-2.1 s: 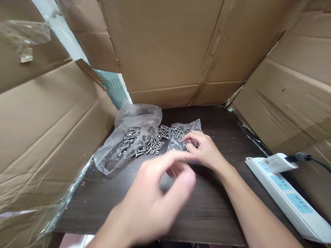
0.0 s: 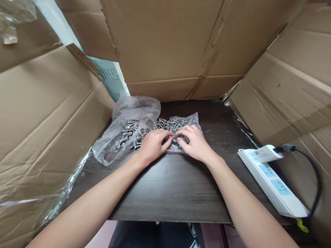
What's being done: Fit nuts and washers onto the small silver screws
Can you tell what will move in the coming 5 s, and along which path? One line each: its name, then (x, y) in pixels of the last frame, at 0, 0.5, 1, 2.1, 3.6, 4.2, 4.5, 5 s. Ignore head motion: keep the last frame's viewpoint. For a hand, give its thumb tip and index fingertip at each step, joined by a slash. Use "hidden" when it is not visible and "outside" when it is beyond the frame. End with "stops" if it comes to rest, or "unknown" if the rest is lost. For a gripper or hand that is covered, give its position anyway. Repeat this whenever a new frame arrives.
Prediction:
left hand: (172, 138)/(173, 137) (169, 140)/(174, 136) (174, 139)/(176, 133) (173, 145)/(173, 142) (173, 142)/(174, 140) (172, 142)/(174, 140) (172, 142)/(174, 140) (175, 142)/(176, 138)
right hand: (178, 139)/(175, 138) (175, 142)/(175, 141) (177, 135)/(177, 141) (173, 135)/(178, 146) (174, 135)/(178, 143) (177, 137)/(176, 141) (176, 140)/(175, 140) (178, 137)/(179, 141)

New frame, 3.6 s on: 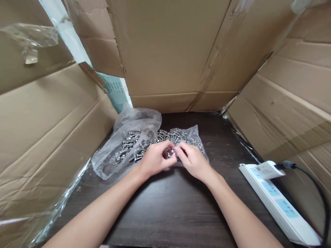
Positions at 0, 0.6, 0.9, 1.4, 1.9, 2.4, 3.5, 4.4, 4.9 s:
right hand: (175, 148)/(179, 156) (178, 150)/(177, 154) (177, 153)/(176, 153) (179, 149)/(180, 154) (178, 145)/(180, 156) (180, 150)/(179, 155) (184, 149)/(175, 149) stops

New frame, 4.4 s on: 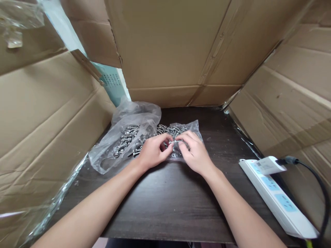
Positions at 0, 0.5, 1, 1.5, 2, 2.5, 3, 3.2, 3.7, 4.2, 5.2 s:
left hand: (172, 145)/(173, 143) (172, 145)/(173, 143) (173, 145)/(175, 142) (173, 147)/(175, 136) (174, 145)/(175, 140) (173, 146)/(175, 142) (173, 148)/(174, 142) (172, 148)/(177, 140) (172, 148)/(174, 143) (172, 149)/(174, 146) (173, 148)/(176, 143)
right hand: (180, 142)/(175, 142) (182, 144)/(174, 142) (177, 141)/(176, 145) (179, 139)/(178, 143) (178, 140)/(178, 145) (178, 144)/(176, 143) (177, 144)/(175, 144) (176, 145)/(174, 145) (178, 144)/(176, 145) (177, 145)/(177, 148) (178, 140)/(178, 149)

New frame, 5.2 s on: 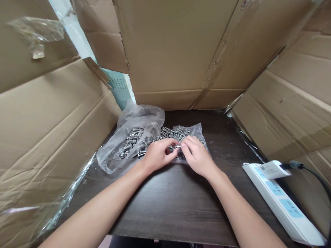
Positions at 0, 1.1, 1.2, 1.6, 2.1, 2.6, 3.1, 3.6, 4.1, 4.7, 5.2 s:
right hand: (182, 143)/(182, 151) (181, 143)/(182, 151) (181, 143)/(182, 152) (181, 143)/(181, 150) (182, 145)/(179, 146) (181, 145)/(178, 144) (181, 145)/(178, 145) (181, 146)/(178, 145) (182, 144)/(180, 148) (182, 143)/(181, 147) (183, 143)/(183, 150)

